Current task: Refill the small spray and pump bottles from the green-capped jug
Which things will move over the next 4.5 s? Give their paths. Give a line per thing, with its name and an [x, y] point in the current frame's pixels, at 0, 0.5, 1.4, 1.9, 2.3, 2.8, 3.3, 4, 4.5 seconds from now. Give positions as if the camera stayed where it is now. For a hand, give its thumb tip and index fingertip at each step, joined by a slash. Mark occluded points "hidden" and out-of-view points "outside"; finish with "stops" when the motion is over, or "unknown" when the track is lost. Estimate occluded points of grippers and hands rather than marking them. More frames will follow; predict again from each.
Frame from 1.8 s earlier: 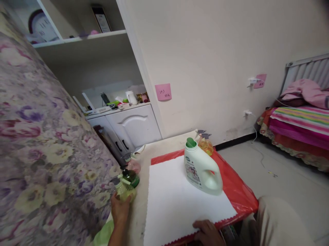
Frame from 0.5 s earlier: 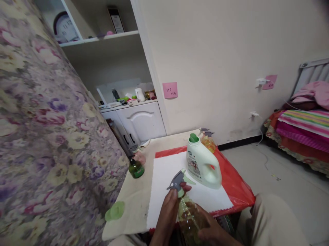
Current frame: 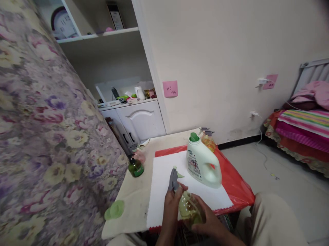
yellow-green translucent spray bottle: [190, 210] [190, 210] [190, 211] [191, 211] [191, 213] [189, 212] [193, 205] [184, 194] [182, 191]
gray and green trigger spray head: [174, 179] [175, 180] [175, 180] [175, 180] [176, 183] [158, 177] [150, 179] [154, 187] [153, 186]
left hand: [182, 187]/[184, 187] [181, 188]/[182, 186] [180, 188]/[185, 182] [181, 188]/[181, 181] [183, 189]/[181, 182] [168, 178]/[164, 173] [155, 182]/[151, 182] [156, 191]/[151, 191] [180, 196]/[173, 184]
right hand: [195, 234]/[188, 195] [199, 236]/[188, 196] [199, 234]/[188, 196] [200, 236]/[187, 197] [202, 239]/[187, 199] [198, 239]/[190, 200] [198, 224]/[195, 194] [184, 209]/[187, 184] [181, 200]/[186, 180]

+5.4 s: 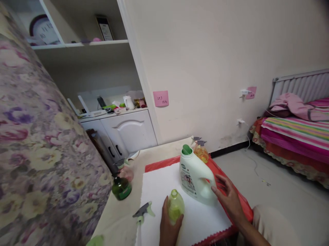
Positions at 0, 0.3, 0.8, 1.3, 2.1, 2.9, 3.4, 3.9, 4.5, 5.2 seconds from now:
yellow-green translucent spray bottle: [175, 207] [176, 209] [176, 210] [177, 210] [177, 211] [174, 212] stops
pale green detergent jug: [195, 176] [196, 177] [195, 177] [201, 167] [214, 189] [213, 190] [213, 191] [212, 189] [212, 184] [209, 185]
left hand: [179, 214]/[167, 199] [178, 217]/[167, 201] [179, 219]/[167, 202] [179, 220]/[167, 202] [180, 221]/[168, 202] [176, 217]/[167, 200] [174, 202]/[175, 192] [175, 201]/[176, 194] stops
right hand: [214, 186]/[216, 176] [205, 182]/[206, 177] [200, 178]/[203, 178] [207, 165]/[211, 163] [214, 186]/[202, 170] unknown

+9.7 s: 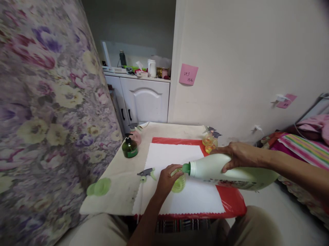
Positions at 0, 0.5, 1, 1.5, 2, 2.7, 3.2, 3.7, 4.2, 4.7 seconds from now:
pale green detergent jug: [229, 172] [229, 171] [229, 171] [229, 171] [229, 171] [229, 174] [229, 175] [201, 153] [192, 150] [194, 152]
left hand: [183, 173]/[184, 168] [183, 173]/[184, 168] [182, 172]/[184, 168] [183, 172]/[185, 168] [182, 172]/[185, 168] [182, 171]/[183, 167] [182, 172]/[184, 168] [180, 172]/[182, 166] [180, 175]/[181, 166] [175, 179]/[172, 168]
right hand: [222, 172]/[210, 156] [222, 172]/[211, 158] [222, 172]/[212, 158] [222, 172]/[211, 157] [223, 172]/[213, 160] [223, 174]/[212, 159] [227, 170]/[217, 154] [206, 151]/[208, 143] [197, 154]/[201, 146] [213, 174]/[215, 165]

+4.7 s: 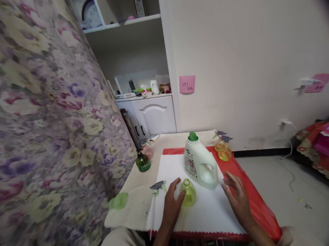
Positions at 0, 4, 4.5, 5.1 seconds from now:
gray and green trigger spray head: [158, 186] [162, 153] [167, 153] [181, 169]
left hand: [184, 191]/[180, 179] [171, 164]/[166, 159] [175, 162]/[171, 158] [187, 178]/[183, 173]
right hand: [225, 185]/[227, 173] outside/[191, 245] [223, 234]/[213, 227] [202, 202]/[200, 187]

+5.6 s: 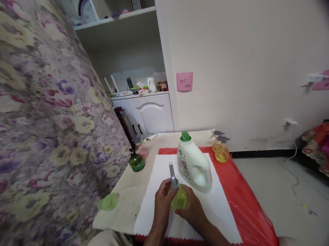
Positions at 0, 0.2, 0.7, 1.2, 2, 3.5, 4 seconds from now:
yellow-green translucent spray bottle: [180, 198] [181, 201] [178, 217] [177, 218] [177, 229] [187, 232] [184, 232]
gray and green trigger spray head: [173, 177] [169, 178] [158, 181] [158, 181] [159, 181] [162, 190] hidden
left hand: [178, 187]/[175, 180] [174, 189]/[174, 182] [163, 195]/[165, 184] [163, 193]/[166, 187] [161, 194]/[167, 188] [164, 196]/[168, 186] unknown
right hand: [180, 212]/[182, 186] [181, 215]/[182, 187] [180, 232]/[180, 195] [179, 235]/[180, 198] unknown

